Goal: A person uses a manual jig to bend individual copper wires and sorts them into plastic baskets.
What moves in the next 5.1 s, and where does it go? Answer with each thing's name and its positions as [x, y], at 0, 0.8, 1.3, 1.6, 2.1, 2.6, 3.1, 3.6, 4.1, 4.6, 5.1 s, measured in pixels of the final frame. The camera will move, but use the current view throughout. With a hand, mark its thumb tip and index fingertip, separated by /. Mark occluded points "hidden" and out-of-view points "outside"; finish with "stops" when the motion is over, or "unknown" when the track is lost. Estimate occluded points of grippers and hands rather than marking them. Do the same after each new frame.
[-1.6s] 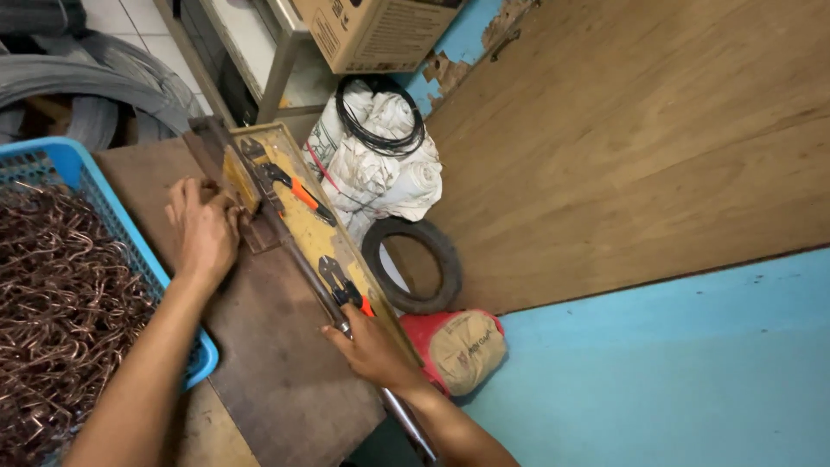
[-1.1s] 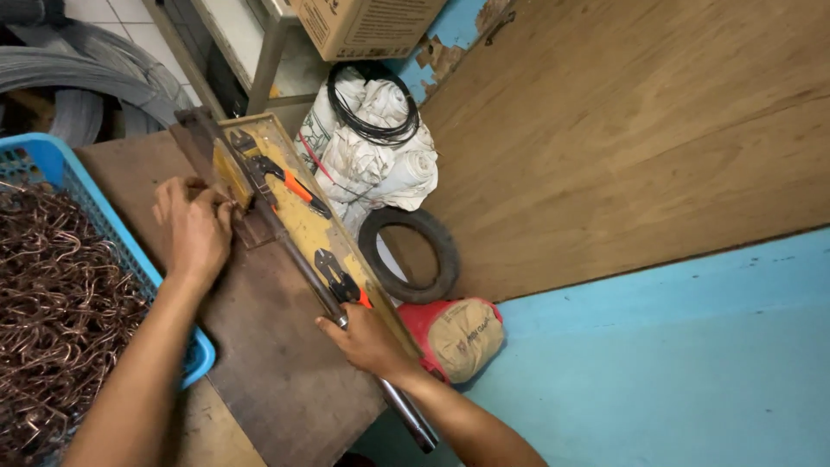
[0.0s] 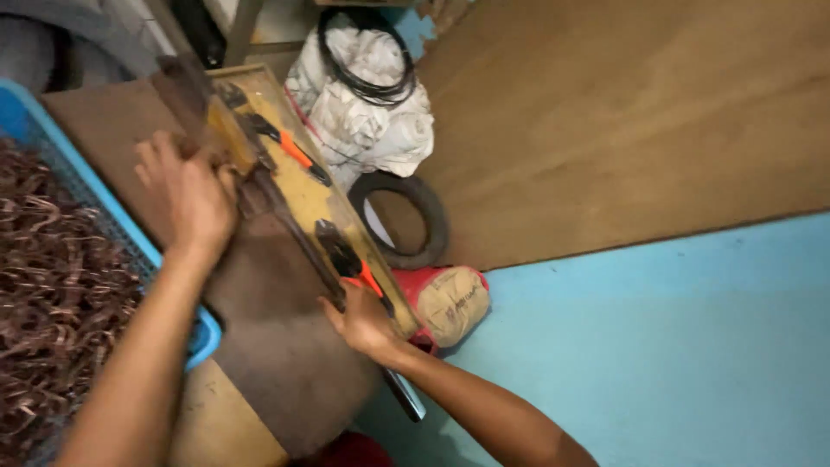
metal lever handle of bending jig: [315, 259] [357, 279] [365, 286] [359, 286] [343, 289] [338, 302] stops
short copper wire pieces: [243, 174] [250, 186] [255, 196] [266, 219] [232, 294] [164, 385] [137, 446] hidden hidden hidden hidden
left hand: [227, 172]/[217, 158] [238, 194]/[231, 196] [243, 198]/[237, 202] [244, 225]/[239, 213] [224, 311]/[208, 303] [159, 401]/[152, 401] outside outside outside outside outside
right hand: [323, 300]/[336, 288] [349, 313]/[369, 316] [356, 321]/[374, 320] [355, 328]/[372, 324] [344, 329]/[353, 323] [307, 340]/[294, 298] [165, 438]/[147, 435] [139, 348]/[132, 332] outside outside outside

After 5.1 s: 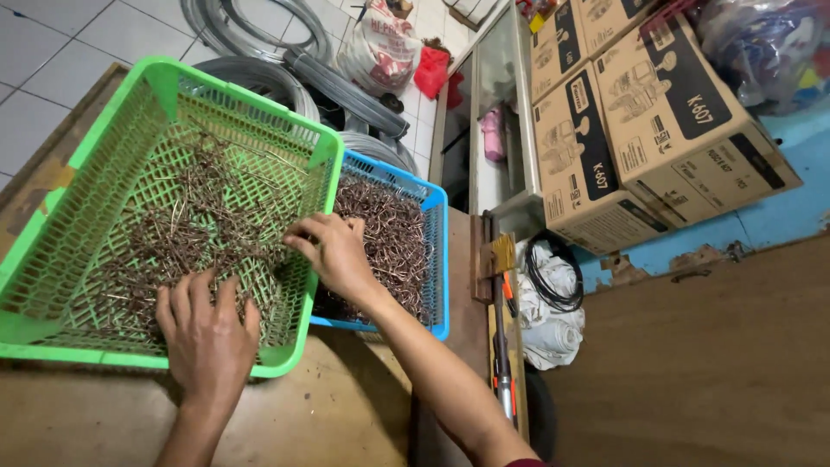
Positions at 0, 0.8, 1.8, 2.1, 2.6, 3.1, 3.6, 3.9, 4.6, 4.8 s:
metal lever handle of bending jig: [501, 337] [501, 337] [506, 350] [496, 359] [541, 355] [549, 341] [552, 330] [544, 329] stops
short copper wire piece: hidden [271, 249] [454, 268] [482, 279] [493, 272] [493, 273] [494, 271] stops
left hand: [244, 306]/[230, 282] [248, 282]/[241, 259] [430, 273]/[432, 264] [462, 281]/[460, 276] [481, 272]/[474, 268] [477, 270]/[478, 266] [481, 270]/[480, 267] [478, 270]/[479, 259] [474, 268]/[470, 265] [477, 271]/[477, 267]
right hand: [283, 241]/[286, 239] [290, 249]/[290, 241] [487, 352]/[504, 344] [486, 367]/[487, 372] [528, 354]/[532, 372] [542, 343]/[538, 360] [546, 336]/[545, 345] [539, 335]/[536, 343] [533, 339]/[526, 347] [532, 340]/[527, 349]

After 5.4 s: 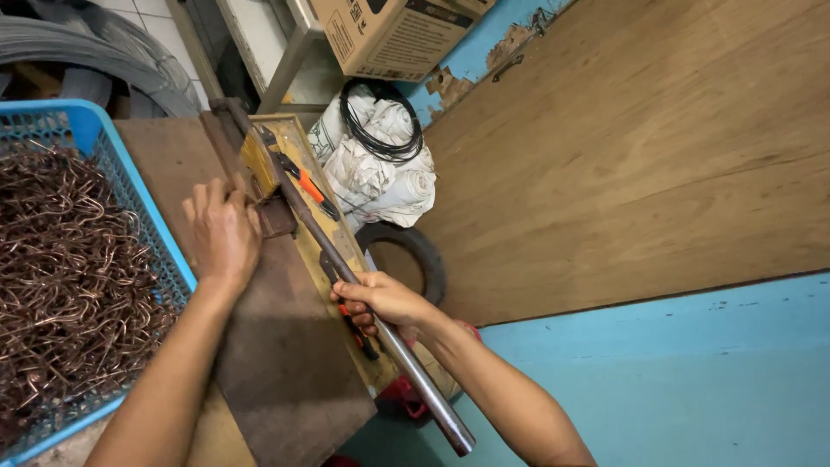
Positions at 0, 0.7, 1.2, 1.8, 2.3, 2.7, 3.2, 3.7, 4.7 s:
metal lever handle of bending jig: [342, 270] [348, 280] [333, 280] [331, 279] [330, 280] [329, 274] [326, 276] [328, 273] [319, 278]
left hand: [247, 209]/[244, 194] [247, 214]/[242, 191] [252, 203]/[247, 185] [249, 198]/[246, 181] [244, 194]/[252, 186] [248, 192]/[249, 192] [253, 201]/[247, 176] [253, 195]/[251, 184] [237, 193]/[240, 152]
right hand: [340, 285]/[338, 295] [338, 292]/[341, 302] [329, 297]/[333, 308] [331, 298]/[333, 310] [327, 299]/[336, 312] [329, 297]/[341, 316] [329, 297]/[336, 316] [326, 297]/[336, 316] [322, 303]/[328, 320]

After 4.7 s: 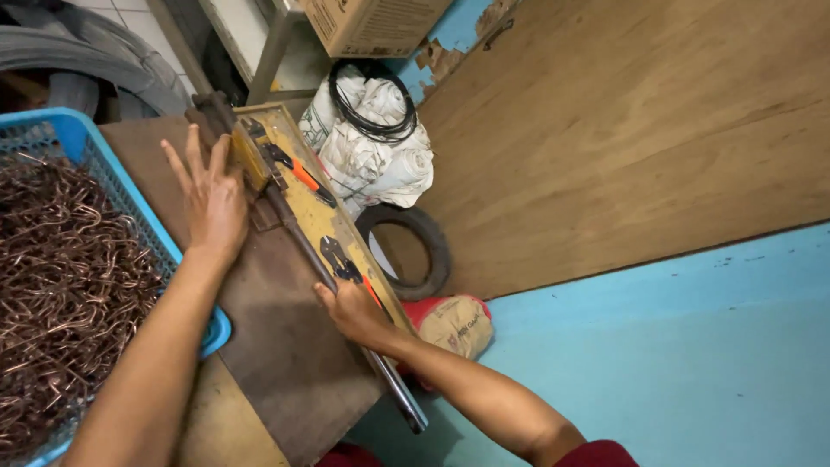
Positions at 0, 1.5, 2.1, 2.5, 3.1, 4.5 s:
metal lever handle of bending jig: [316, 263] [314, 255] [315, 262] [338, 278] [343, 301] [342, 324]
short copper wire piece: [255, 192] [258, 191] [260, 193] [262, 196] [254, 283] hidden
left hand: [226, 184]/[225, 142] [227, 181]/[229, 145] [228, 188]/[226, 142] [247, 196]/[245, 192] [246, 299]/[237, 298] [36, 457]/[1, 441]
right hand: [321, 288]/[329, 305] [321, 281]/[329, 295] [323, 284]/[333, 297] [337, 290]/[348, 311] [344, 320]/[349, 335] [152, 344]/[160, 331]

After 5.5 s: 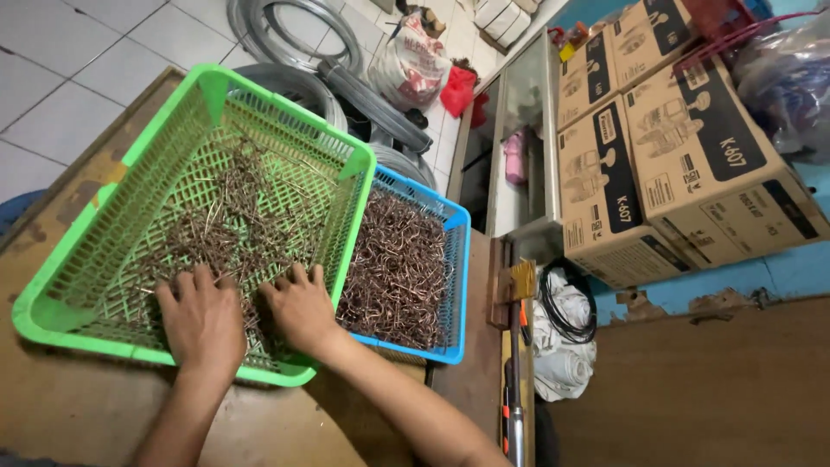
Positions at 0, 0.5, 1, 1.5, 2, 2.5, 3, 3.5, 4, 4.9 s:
metal lever handle of bending jig: [514, 368] [514, 368] [514, 368] [514, 368] [514, 368] [514, 368] [514, 368] [514, 368] [518, 381] [547, 370]
pair of short copper wires: hidden hidden hidden hidden [285, 257] [362, 266] [459, 314] [544, 345] [509, 319] [501, 290]
left hand: [222, 306]/[220, 289] [206, 286]/[206, 278] [222, 283]/[233, 252] [259, 278]/[259, 257] [274, 272]/[272, 252] [341, 271]/[338, 252] [431, 307]/[438, 300] [514, 338]/[516, 332] [499, 318]/[493, 309] [491, 289]/[487, 287]
right hand: [280, 298]/[264, 291] [278, 309]/[272, 290] [258, 300]/[268, 282] [266, 279]/[270, 270] [274, 281]/[276, 272] [377, 281]/[371, 273] [476, 328]/[478, 321] [552, 363]/[569, 349] [514, 394]/[500, 398] [533, 382]/[533, 383]

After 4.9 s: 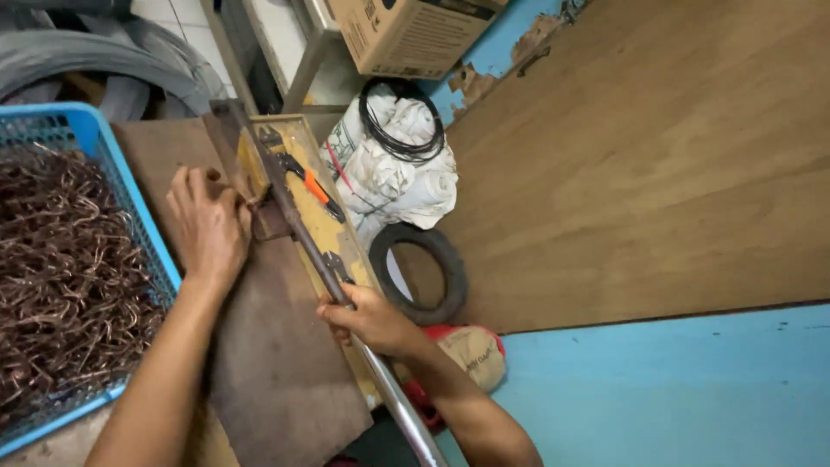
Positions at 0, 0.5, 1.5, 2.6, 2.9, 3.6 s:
metal lever handle of bending jig: [333, 285] [315, 283] [315, 273] [318, 290] [314, 284] [306, 278]
left hand: [245, 208]/[236, 210] [247, 194]/[233, 191] [248, 194]/[237, 193] [253, 199]/[247, 198] [247, 196]/[246, 190] [242, 193]/[241, 190]
right hand: [324, 310]/[325, 312] [311, 318]/[309, 317] [319, 305]/[330, 321] [317, 311]/[328, 326] [315, 313]/[322, 321] [311, 313]/[317, 321]

